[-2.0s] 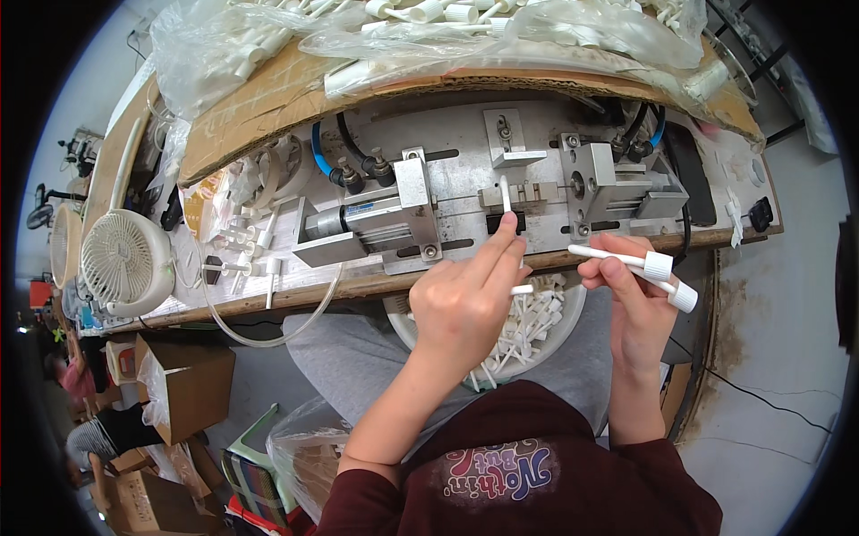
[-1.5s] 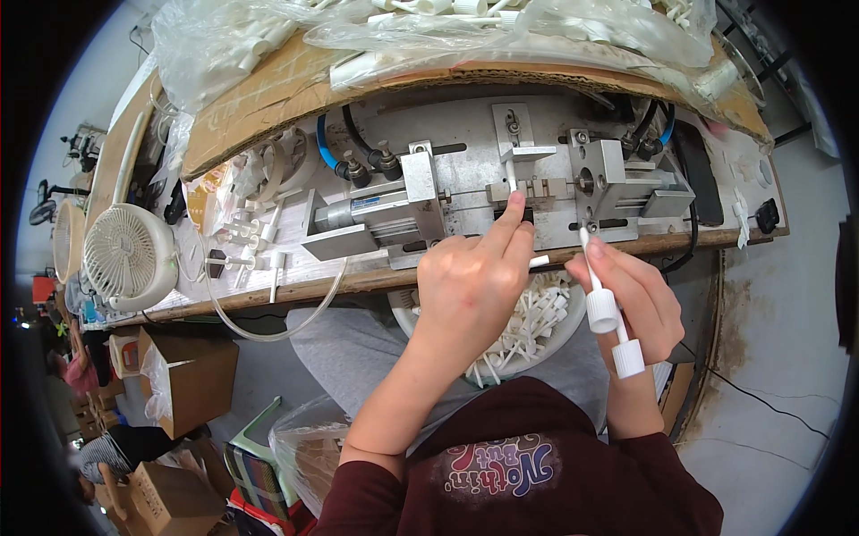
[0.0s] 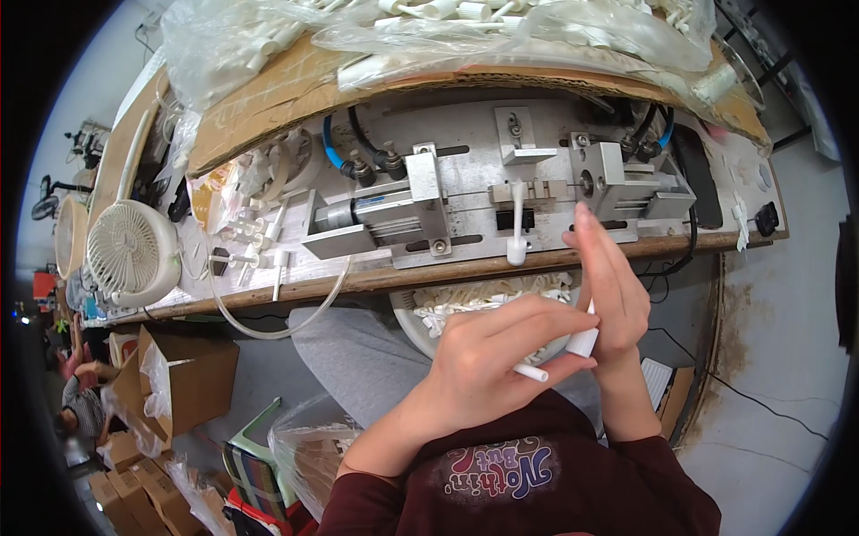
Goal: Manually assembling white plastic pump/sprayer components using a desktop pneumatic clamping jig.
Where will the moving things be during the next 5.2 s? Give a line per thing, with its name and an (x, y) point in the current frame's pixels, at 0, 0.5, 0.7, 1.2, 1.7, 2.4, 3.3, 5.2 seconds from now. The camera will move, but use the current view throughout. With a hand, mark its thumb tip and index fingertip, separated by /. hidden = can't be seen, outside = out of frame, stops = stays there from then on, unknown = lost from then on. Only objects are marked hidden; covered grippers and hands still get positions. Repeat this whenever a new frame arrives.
white plastic pump stem: (585, 332) (513, 184) (513, 183) (504, 283) hidden hidden hidden hidden
white plastic pump stem: (529, 371) (534, 267) (536, 266) (259, 264) (265, 265) (290, 247) stops
left hand: (580, 364)/(584, 317) (523, 256)/(523, 231) (523, 258)/(523, 232) (263, 268)/(280, 255) (295, 241)/(280, 228) (438, 335)/(435, 323) (492, 357)/(502, 340) (498, 321)/(503, 262)
right hand: (576, 259)/(581, 213) (577, 272)/(585, 242) (578, 274)/(583, 250) (592, 295)/(594, 269) (566, 317)/(565, 293) (477, 355)/(461, 348) (619, 184)/(611, 155) outside

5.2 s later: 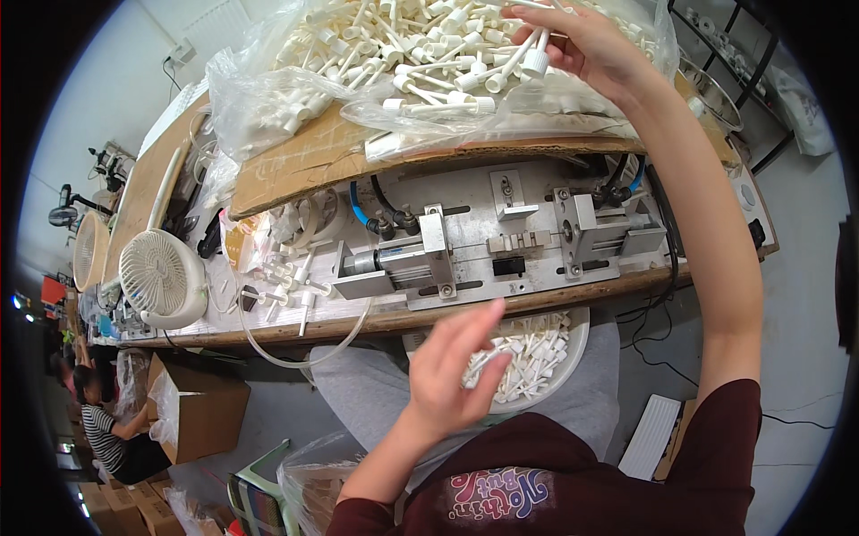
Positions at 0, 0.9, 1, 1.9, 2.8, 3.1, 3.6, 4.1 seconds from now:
white plastic pump stem: (510, 64) (504, 261) (503, 264) (507, 239) (509, 271) hidden hidden hidden
white plastic pump stem: (538, 54) (545, 44) (519, 66) (523, 133) (550, 252) (507, 240) (509, 260) hidden
white plastic pump stem: hidden hidden hidden hidden hidden hidden (491, 136) (507, 242)
left hand: (493, 349)/(494, 297) (512, 306)/(510, 275) (512, 308)/(510, 280) (510, 300)/(513, 275) (511, 235)/(513, 206) (489, 95)/(457, 95) (506, 176)/(507, 133) (509, 303)/(512, 279)
right hand: (524, 25)/(519, 21) (545, 38)/(532, 15) (536, 70)/(513, 45) (549, 154)/(512, 129) (555, 293)/(555, 265) (523, 299)/(519, 279) (525, 279)/(522, 253) (523, 106)/(533, 89)

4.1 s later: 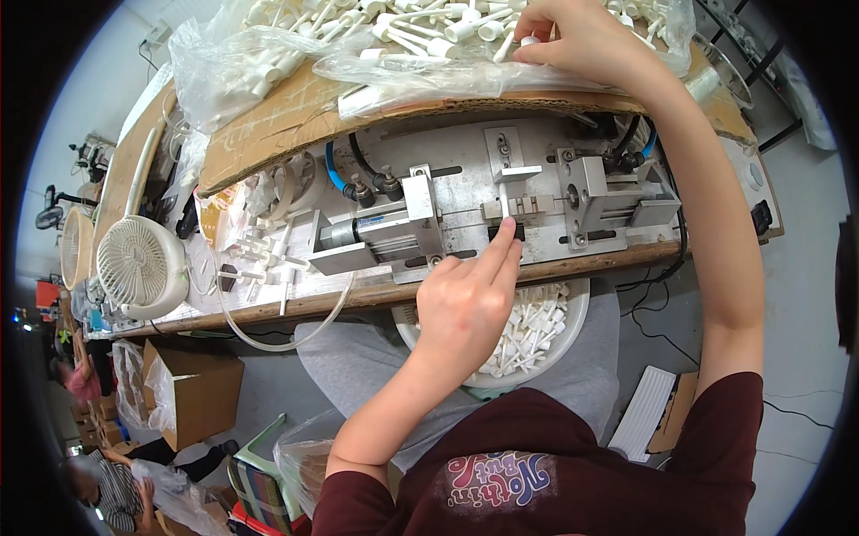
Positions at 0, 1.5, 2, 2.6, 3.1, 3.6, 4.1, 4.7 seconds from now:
white plastic pump stem: (528, 44) (509, 228) hidden hidden hidden hidden hidden hidden
white plastic pump stem: hidden (391, 116) (507, 212) (499, 196) hidden hidden hidden hidden
white plastic pump stem: hidden hidden hidden (497, 1) (527, 245) (516, 280) (464, 272) (509, 240)
white plastic pump stem: hidden hidden hidden hidden (517, 171) (524, 208) (571, 209) (598, 219)
white plastic pump stem: hidden hidden hidden hidden (526, 206) (532, 237) (584, 247) (607, 260)
left hand: (507, 275)/(511, 249) (420, 132)/(403, 117) (513, 282)/(518, 251) (508, 269)/(511, 241) (518, 228)/(513, 182) (521, 281)/(513, 241) (474, 273)/(471, 230) (515, 287)/(513, 260)
right hand: (523, 57)/(534, 41) (520, 233)/(518, 192) (520, 35)/(500, 24) (542, 4)/outside (572, 230)/(551, 185) (561, 248)/(555, 212) (556, 262)/(543, 252) (574, 269)/(564, 256)

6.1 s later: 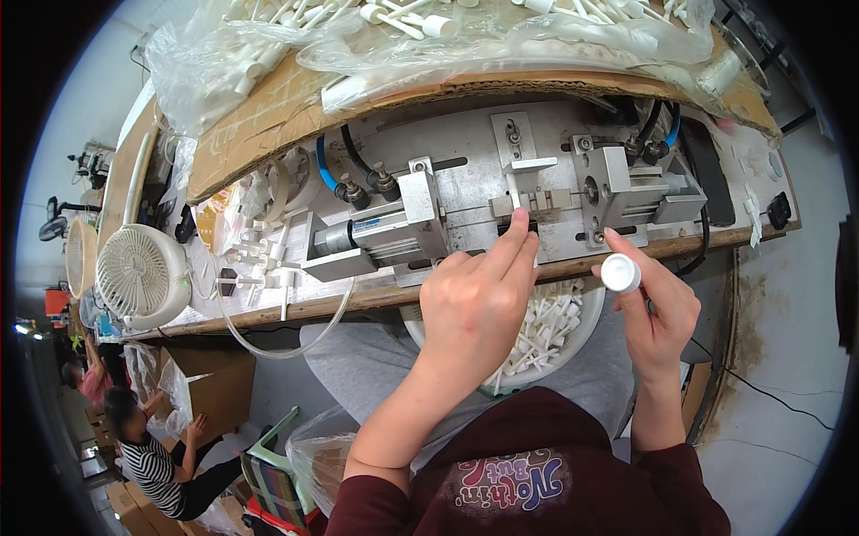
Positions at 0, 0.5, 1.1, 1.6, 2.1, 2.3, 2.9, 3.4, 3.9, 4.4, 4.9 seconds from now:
white plastic pump stem: (515, 196) (519, 244) hidden hidden hidden hidden hidden hidden hidden hidden hidden
white plastic pump stem: (619, 273) (571, 311) (513, 190) (512, 189) hidden hidden hidden hidden hidden hidden hidden
white plastic pump stem: hidden hidden hidden (563, 3) (569, 42) (580, 35) (511, 238) (513, 200) (518, 216) hidden hidden
white plastic pump stem: hidden hidden hidden outside (627, 22) (640, 20) (628, 274) (695, 285) (604, 253) (515, 195) (522, 248)
left hand: (527, 271)/(530, 240) (553, 363)/(569, 297) (520, 270)/(527, 241) (519, 272)/(525, 241) (580, 263)/(577, 207) (578, 268)/(573, 213) (520, 289)/(529, 250) (519, 269)/(527, 244) (522, 296)/(529, 259) (515, 366)/(526, 347) (433, 351)/(427, 333)
right hand: (605, 281)/(611, 235) (604, 254)/(593, 216) (593, 26)/outside (563, 12)/outside (588, 28)/(583, 21) (604, 24)/(592, 10) (587, 261)/(576, 223) (637, 259)/(663, 212) (582, 305)/(602, 270) (532, 274)/(533, 256) (538, 342)/(536, 323)

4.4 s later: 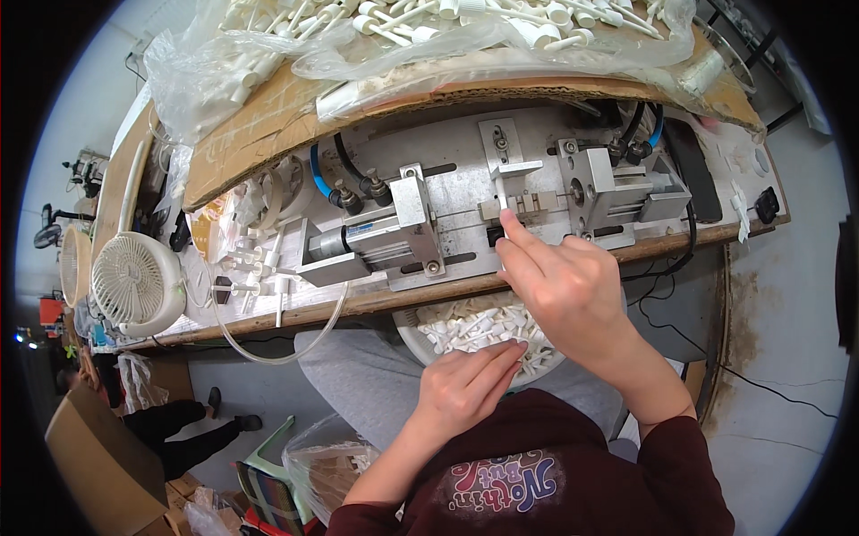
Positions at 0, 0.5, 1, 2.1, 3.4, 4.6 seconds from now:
white plastic pump stem: (503, 198) (511, 250) hidden hidden hidden hidden
left hand: (508, 366)/(519, 346) (427, 356)/(421, 338) (407, 305)/(399, 290) (430, 291)/(431, 286) (438, 295)/(436, 284) (474, 341)/(469, 317)
right hand: (521, 273)/(522, 256) (530, 341)/(528, 322) (473, 364)/(464, 353) (494, 312)/(480, 301) (501, 320)/(482, 302) (506, 351)/(478, 346)

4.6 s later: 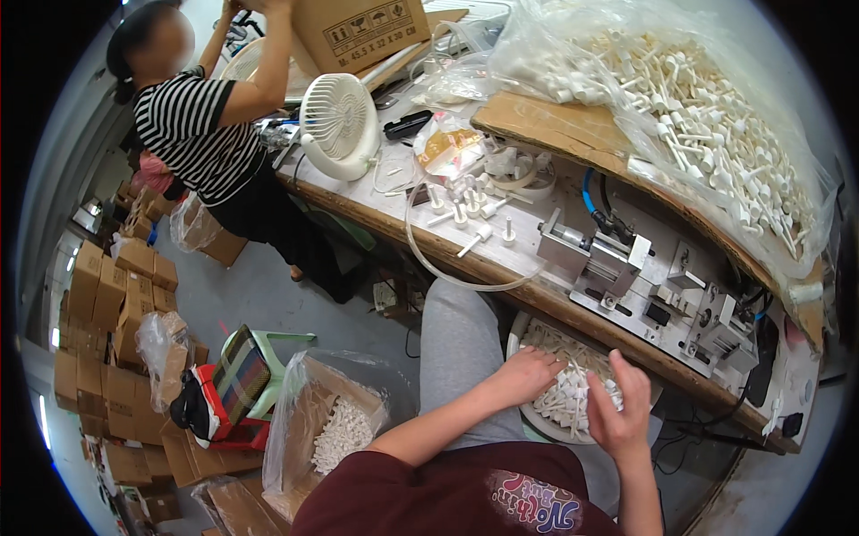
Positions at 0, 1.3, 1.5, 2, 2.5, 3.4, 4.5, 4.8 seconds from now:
white plastic pump stem: hidden (729, 191) (682, 283) (670, 319) (653, 316) (667, 293) (660, 318) hidden
white plastic pump stem: hidden hidden hidden hidden hidden (765, 206) (683, 323) (665, 290)
left hand: (555, 383)/(566, 363) (607, 368)/(633, 344) (636, 333)/(649, 280) (650, 353)/(671, 320) (633, 352)/(650, 328) (644, 338)/(656, 324) (690, 276)/(704, 255) (714, 164)/(715, 150)
right hand: (597, 394)/(592, 374) (736, 194)/(737, 177) (695, 285)/(697, 255) (695, 305)/(695, 271) (763, 222)/(763, 199) (767, 203)/(772, 201) (670, 358)/(683, 338) (651, 347)/(656, 330)

